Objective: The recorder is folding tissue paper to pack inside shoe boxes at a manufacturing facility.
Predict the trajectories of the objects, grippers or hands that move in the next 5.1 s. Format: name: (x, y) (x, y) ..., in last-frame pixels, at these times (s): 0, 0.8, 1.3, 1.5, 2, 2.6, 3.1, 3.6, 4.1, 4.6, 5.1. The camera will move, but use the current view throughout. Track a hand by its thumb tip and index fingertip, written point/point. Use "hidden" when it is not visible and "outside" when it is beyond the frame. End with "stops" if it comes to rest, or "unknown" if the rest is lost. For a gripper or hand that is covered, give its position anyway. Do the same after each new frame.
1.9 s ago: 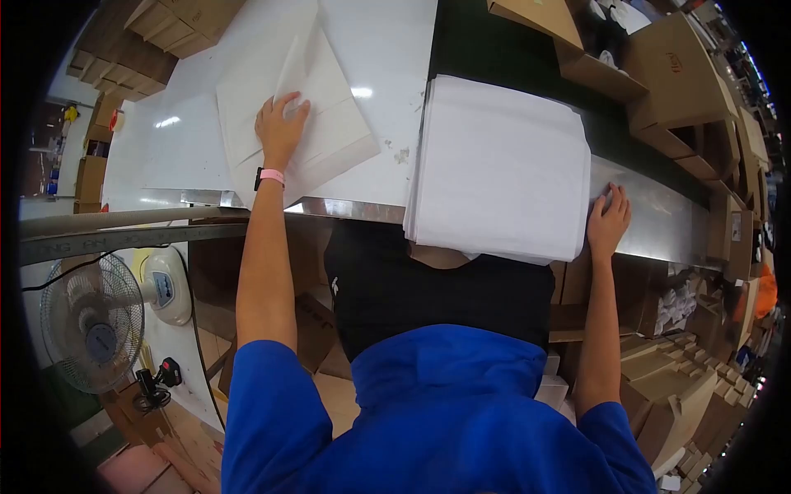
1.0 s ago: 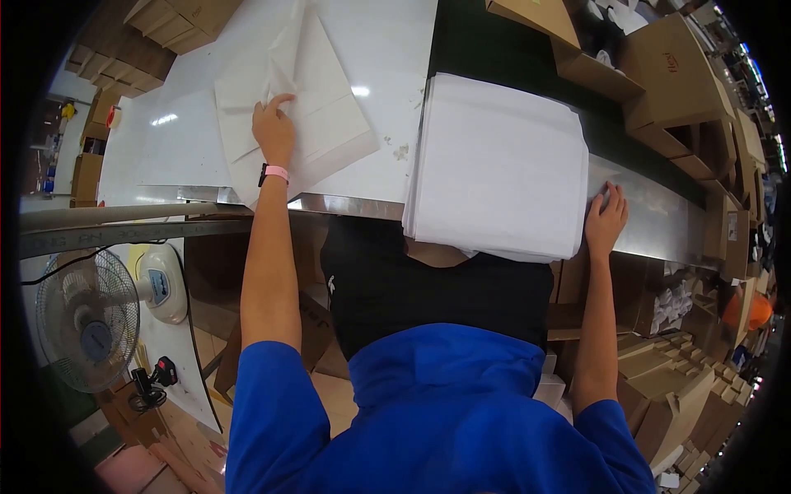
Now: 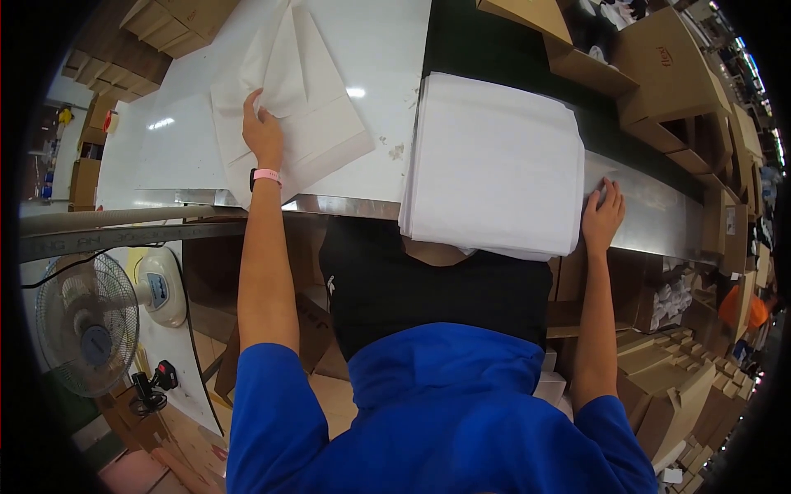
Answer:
cream tissue paper sheet: (282, 91) (373, 76) (521, 165) (520, 182) (503, 187) (542, 195) (506, 174) (515, 187) (497, 188) (519, 192) (520, 194)
left hand: (262, 104)/(261, 91) (409, 160)/(424, 135) (502, 241)/(513, 225) (479, 230)/(494, 219) (493, 272)/(515, 273) (516, 267)/(505, 231) (509, 272)/(521, 243) (516, 269)/(490, 203) (481, 235)/(450, 190) (491, 269)/(475, 202) (477, 253)/(464, 205)
right hand: (598, 192)/(608, 178) (580, 197)/(584, 182) (543, 210)/(545, 189) (548, 217)/(551, 197) (540, 219)/(523, 207) (541, 233)/(542, 204) (537, 224)/(523, 205) (535, 236)/(506, 219) (519, 242)/(508, 222) (542, 234)/(528, 209) (572, 222)/(558, 209)

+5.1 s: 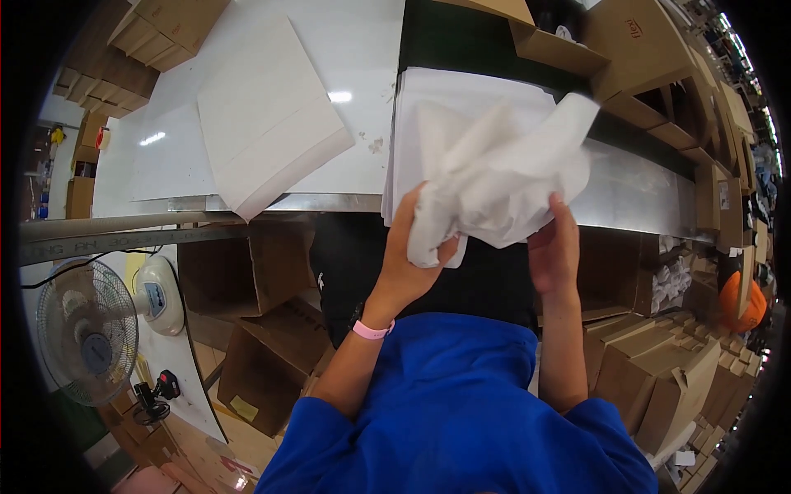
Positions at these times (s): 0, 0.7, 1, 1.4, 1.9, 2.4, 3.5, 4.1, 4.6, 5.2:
cream tissue paper sheet: (497, 175) (491, 177) (480, 181) (440, 186) (525, 153) (499, 154) (490, 130) (488, 137) (482, 118) (484, 108)
white tissue paper sheet: (414, 142) (414, 142) (414, 142) (414, 142) (414, 142) (476, 167) (500, 182) (465, 173) (466, 147) (478, 132)
left hand: (458, 235)/(441, 188) (493, 249)/(480, 210) (487, 248)/(464, 199) (433, 213)/(449, 202) (473, 214)/(455, 167) (451, 214)/(451, 203) (483, 174)/(491, 149) (485, 163)/(487, 162) (489, 147)/(484, 145) (494, 147)/(493, 144)
right hand: (553, 200)/(538, 189) (498, 234)/(505, 194) (492, 236)/(498, 200) (453, 276)/(463, 213) (522, 203)/(526, 169) (505, 200)/(498, 179) (494, 174)/(485, 151) (526, 161)/(518, 131) (505, 149)/(498, 129) (504, 133)/(499, 122)

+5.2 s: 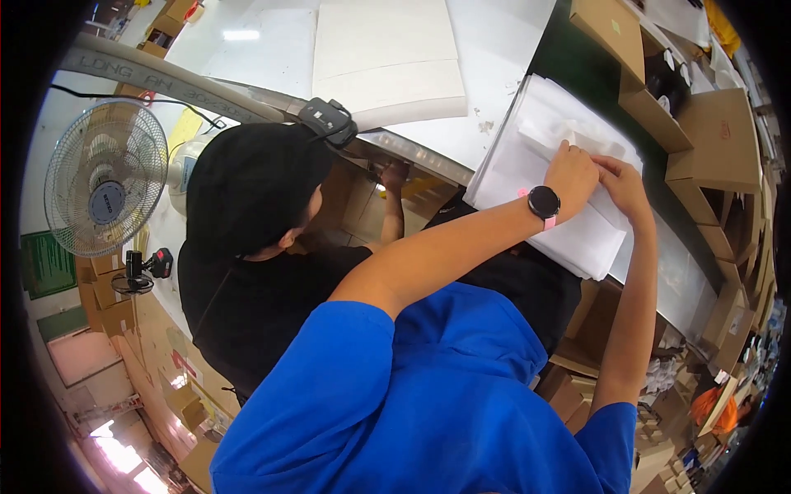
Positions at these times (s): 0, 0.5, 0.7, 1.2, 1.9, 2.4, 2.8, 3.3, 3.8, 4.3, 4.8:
white tissue paper sheet: (578, 158) (583, 159) (582, 158) (574, 156) (583, 145) (584, 193) (587, 188) (582, 170) (580, 180) (600, 207) (592, 223)
left hand: (580, 177)/(581, 174) (585, 170)/(582, 170) (581, 167)/(578, 168) (578, 159)/(576, 156) (570, 148)/(585, 130) (563, 195)/(580, 178) (559, 178)/(568, 165) (562, 146)/(561, 142) (551, 179)/(544, 165) (595, 215)/(592, 200) (597, 228)/(586, 194)
right hand: (593, 169)/(591, 158) (596, 179)/(592, 158) (597, 172)/(589, 158) (585, 163)/(579, 155) (579, 143)/(580, 135) (577, 201)/(590, 181) (571, 179)/(573, 177) (559, 180)/(582, 159) (560, 181)/(583, 164) (576, 237)/(595, 216) (579, 252)/(580, 232)

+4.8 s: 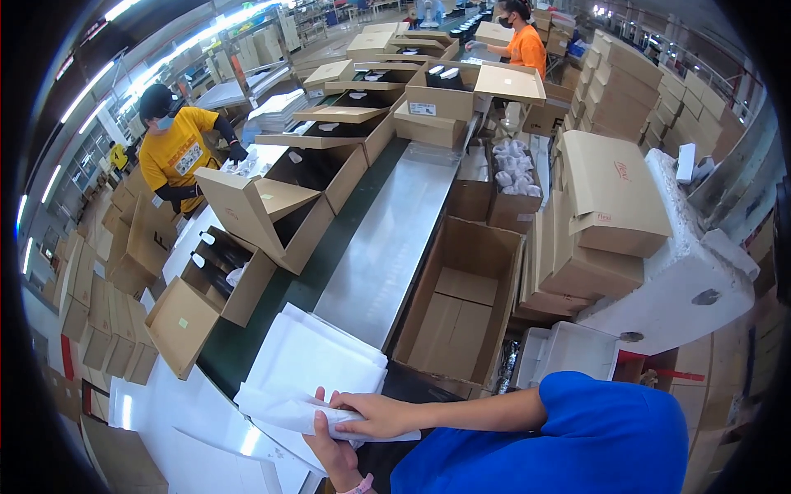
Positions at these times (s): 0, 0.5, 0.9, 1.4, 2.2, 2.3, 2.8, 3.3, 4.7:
white tissue paper sheet: (315, 416) (321, 412) (323, 433) (333, 451) (341, 459) (342, 460) (349, 462) (339, 454) (347, 456)
left hand: (318, 413)/(307, 398) (329, 407)/(315, 393) (298, 427)/(295, 402) (314, 450)/(299, 425) (311, 442)/(324, 428) (317, 442)/(325, 427) (330, 456)/(333, 439) (304, 452)/(319, 425) (318, 451)/(321, 427)
right hand: (338, 427)/(331, 413) (356, 411)/(344, 387) (373, 442)/(330, 424) (365, 483)/(338, 493) (365, 471)/(322, 471) (362, 479)/(332, 484) (358, 479)/(339, 480) (324, 457)/(301, 439) (350, 479)/(312, 446)

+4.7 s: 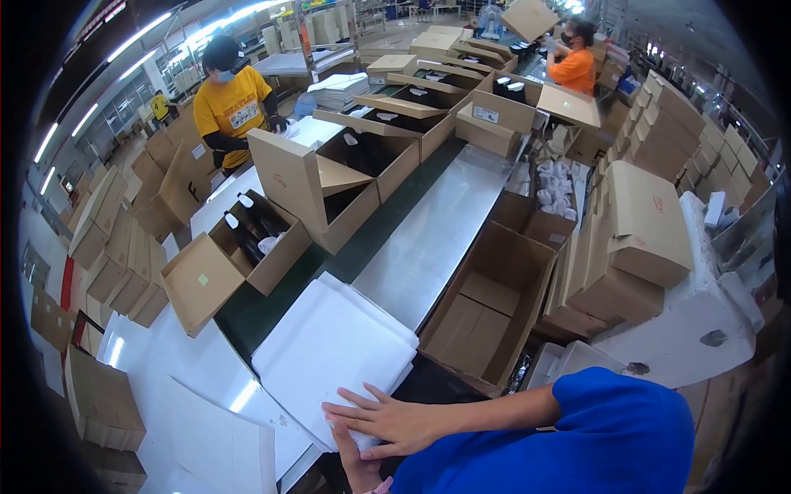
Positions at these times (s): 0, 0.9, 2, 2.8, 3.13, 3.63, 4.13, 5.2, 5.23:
white tissue paper sheet: (363, 432) (351, 400) (366, 417) (377, 435) (382, 441) (398, 460) (352, 449) hidden hidden
left hand: (335, 423)/(339, 399) (356, 412)/(322, 399) (371, 423)/(338, 397) (371, 438)/(351, 403) (375, 434)/(364, 408) (449, 464)/(385, 423) (318, 459)/(306, 421) (244, 459)/(224, 454) (243, 460)/(225, 455)
right hand: (365, 456)/(331, 416) (365, 405)/(358, 381) (379, 427)/(352, 403) (353, 404)/(340, 427) (365, 410)/(353, 430) (383, 425)/(364, 436) (359, 464)/(322, 443) (392, 305)/(388, 287) (392, 306)/(388, 287)

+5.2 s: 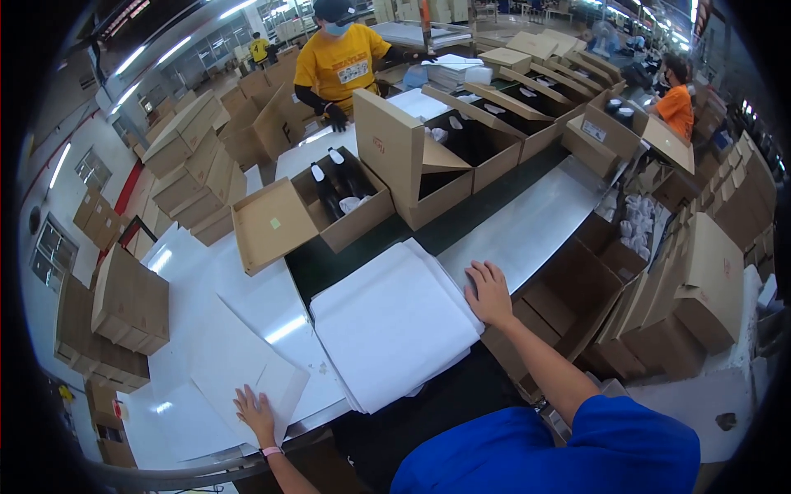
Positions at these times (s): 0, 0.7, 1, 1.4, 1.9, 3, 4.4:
cream tissue paper sheet: (245, 368) (237, 374) (230, 380) (233, 374) (232, 370) (233, 369) (351, 308)
left hand: (261, 394)/(244, 384) (248, 392)/(244, 390) (245, 391)/(247, 382) (225, 389)/(221, 377) (250, 368)/(244, 369) (243, 370)/(242, 371) (386, 385)/(374, 372)
right hand: (468, 289)/(469, 270) (474, 283)/(473, 265) (474, 284)/(471, 267) (475, 283)/(473, 266) (474, 284)/(472, 266) (476, 283)/(473, 265) (391, 362)/(384, 349)

